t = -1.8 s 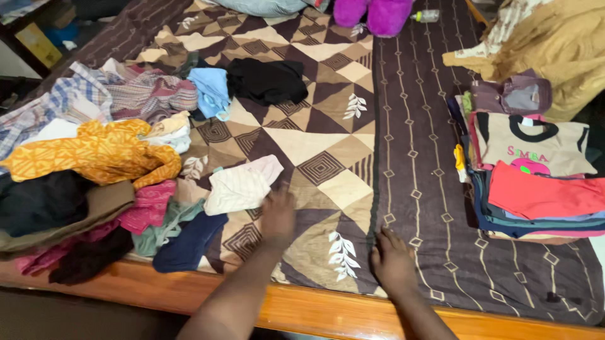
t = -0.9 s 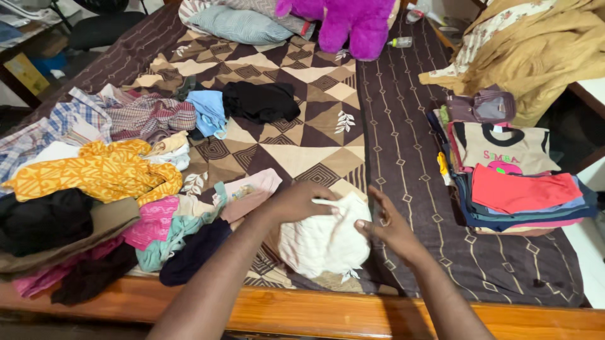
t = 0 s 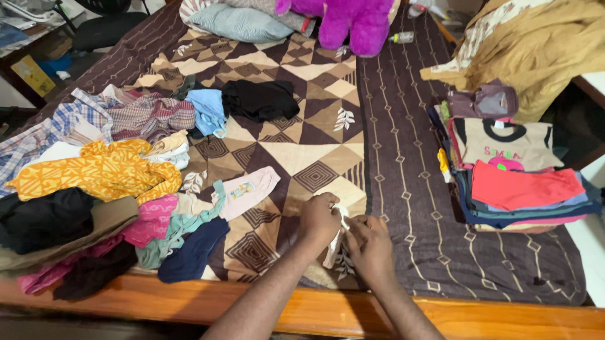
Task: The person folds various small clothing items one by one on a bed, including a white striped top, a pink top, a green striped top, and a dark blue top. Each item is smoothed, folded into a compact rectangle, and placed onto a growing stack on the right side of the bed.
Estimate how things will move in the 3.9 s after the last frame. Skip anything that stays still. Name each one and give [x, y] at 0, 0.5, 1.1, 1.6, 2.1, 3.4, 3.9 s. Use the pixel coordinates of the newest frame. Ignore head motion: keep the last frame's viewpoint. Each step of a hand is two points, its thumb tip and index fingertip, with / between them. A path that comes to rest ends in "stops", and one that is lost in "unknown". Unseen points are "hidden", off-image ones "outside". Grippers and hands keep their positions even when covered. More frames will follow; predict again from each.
white striped baby shorts: [337, 231] [341, 230] [339, 242] [333, 243] [331, 239] [332, 240] [382, 229]
left hand: [336, 210]/[337, 200] [335, 225]/[340, 205] [340, 234]/[337, 221] [309, 226]/[305, 218] [313, 240]/[304, 227] [313, 231]/[303, 211] [312, 238]/[304, 218]
right hand: [346, 234]/[347, 219] [351, 228]/[352, 216] [356, 224]/[354, 214] [363, 237]/[365, 229] [362, 240]/[360, 228] [361, 239]/[356, 221] [412, 227]/[407, 209]

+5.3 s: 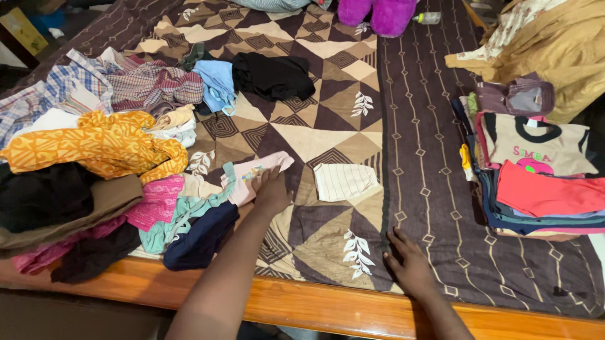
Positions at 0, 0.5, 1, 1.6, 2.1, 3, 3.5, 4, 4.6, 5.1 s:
pale pink printed baby shorts: [255, 175] [352, 253] [379, 253] [365, 244] [362, 246] [361, 239] [372, 239] [370, 240] stops
left hand: [292, 190]/[285, 172] [350, 213]/[353, 194] [343, 249]/[346, 227] [324, 230]/[322, 218] [323, 232]/[325, 223] [324, 218]/[319, 204] [350, 228]/[342, 208] [340, 231]/[340, 215] [346, 237]/[333, 211] [345, 236]/[333, 210]
right hand: [387, 255]/[391, 233] [403, 227]/[392, 210] [403, 235]/[404, 228] [391, 247]/[397, 234] [397, 255]/[399, 243] [394, 235]/[399, 228] [394, 233]/[397, 228] [388, 236]/[394, 232] [354, 249]/[367, 223] [387, 243]/[408, 246]

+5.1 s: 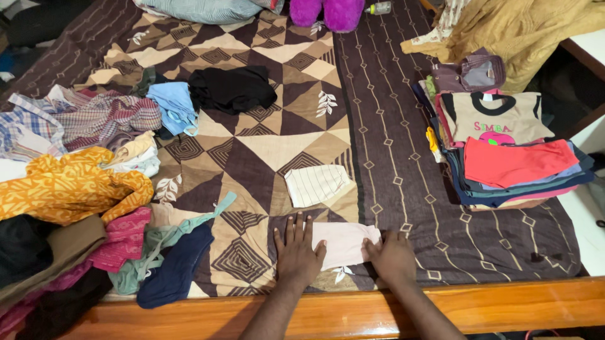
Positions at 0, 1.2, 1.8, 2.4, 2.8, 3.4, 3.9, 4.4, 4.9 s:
pale pink printed baby shorts: [340, 244] [340, 238] [323, 237] [320, 242] [327, 238] [320, 239] [322, 239] [326, 234] [374, 231]
left hand: [324, 241]/[308, 217] [328, 255]/[331, 242] [295, 227]/[289, 210] [351, 247]/[337, 221] [312, 242]/[286, 216] [355, 247]/[340, 218] [309, 245]/[284, 218] [306, 240]/[287, 216] [302, 243]/[285, 220]
right hand: [367, 240]/[388, 239] [381, 255]/[369, 232] [358, 224]/[366, 232] [357, 235]/[367, 229] [356, 234]/[364, 229] [360, 231]/[366, 225] [357, 233]/[365, 221] [357, 240]/[365, 211] [417, 223]/[413, 213]

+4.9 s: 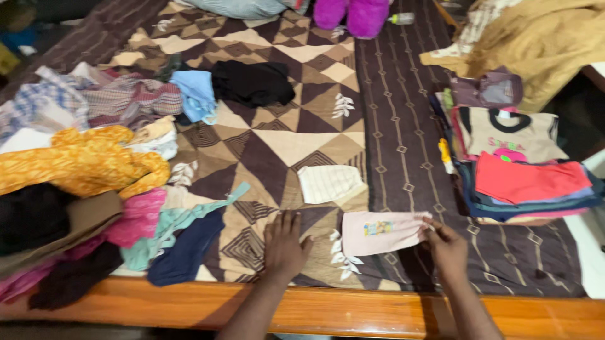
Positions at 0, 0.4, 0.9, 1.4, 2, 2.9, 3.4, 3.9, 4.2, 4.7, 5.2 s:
white striped baby shorts: [329, 183] [329, 183] [329, 183] [329, 183] [328, 175] [363, 222] [338, 238] [338, 237] [349, 241] [345, 236] [341, 237]
pale pink printed baby shorts: [383, 232] [472, 179] [524, 169] [517, 165] [528, 176] stops
left hand: [311, 237]/[296, 213] [340, 224]/[326, 202] [354, 223]/[337, 199] [353, 222]/[337, 200] [341, 194]/[339, 184] [361, 196]/[367, 202] [296, 221]/[296, 213] [334, 235]/[327, 213] [341, 240]/[326, 211] [340, 245]/[320, 216] [339, 246]/[324, 219]
right hand: [426, 229]/[423, 218] [490, 160]/[488, 149] [569, 167]/[569, 156] [524, 173]/[531, 160] [389, 242]/[389, 227] [384, 227]/[399, 205] [372, 218]/[377, 208] [334, 238]/[341, 215] [367, 235]/[384, 213] [385, 226]/[384, 210] [335, 234]/[336, 214]

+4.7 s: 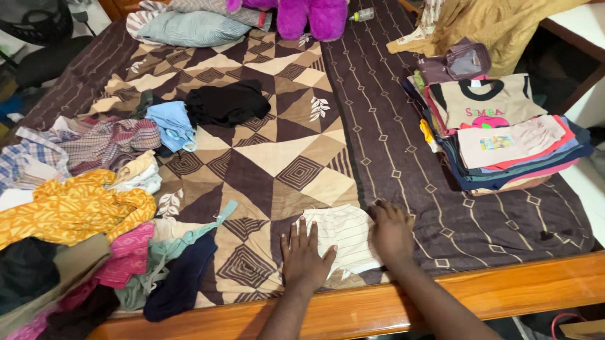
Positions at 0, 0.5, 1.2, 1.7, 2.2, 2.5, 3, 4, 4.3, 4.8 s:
white striped baby shorts: [340, 240] [336, 241] [339, 244] [329, 246] [331, 245] [331, 246] [327, 247] [346, 212] [351, 206] [347, 218]
navy blue baby shorts: [180, 281] [180, 281] [180, 281] [180, 281] [180, 277] [216, 245] [227, 257] [218, 265] stops
left hand: [335, 249]/[312, 223] [334, 251]/[316, 226] [337, 252]/[315, 225] [287, 243]/[275, 234] [201, 246]/[198, 240] [195, 220]/[200, 217] [212, 251]/[201, 241] [345, 214]/[340, 208] [348, 218]/[346, 207] [334, 219]/[324, 195]
right hand: [379, 223]/[376, 207] [329, 239]/[328, 219] [353, 223]/[368, 215] [351, 224]/[361, 216] [353, 225]/[365, 219] [353, 227]/[364, 220] [351, 225]/[360, 215] [350, 212]/[350, 206] [357, 215]/[361, 203] [356, 220]/[362, 211]

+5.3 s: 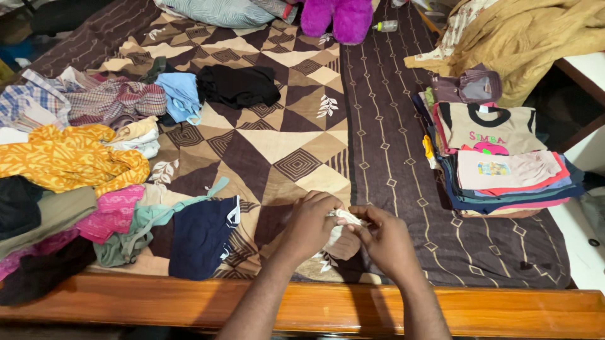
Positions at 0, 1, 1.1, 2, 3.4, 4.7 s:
white striped baby shorts: [344, 229] [328, 229] [337, 226] [337, 229] [495, 161] hidden
navy blue baby shorts: [202, 237] [202, 237] [202, 237] [202, 237] [202, 237] [293, 201]
left hand: [342, 217]/[341, 206] [304, 223]/[293, 207] [324, 226]/[312, 204] [320, 229]/[302, 204] [353, 215]/[344, 193] [184, 215]/[170, 197]
right hand: [351, 227]/[353, 213] [357, 219]/[366, 211] [356, 220]/[364, 212] [363, 223]/[365, 223] [525, 155]/[539, 150] [310, 222]/[309, 207]

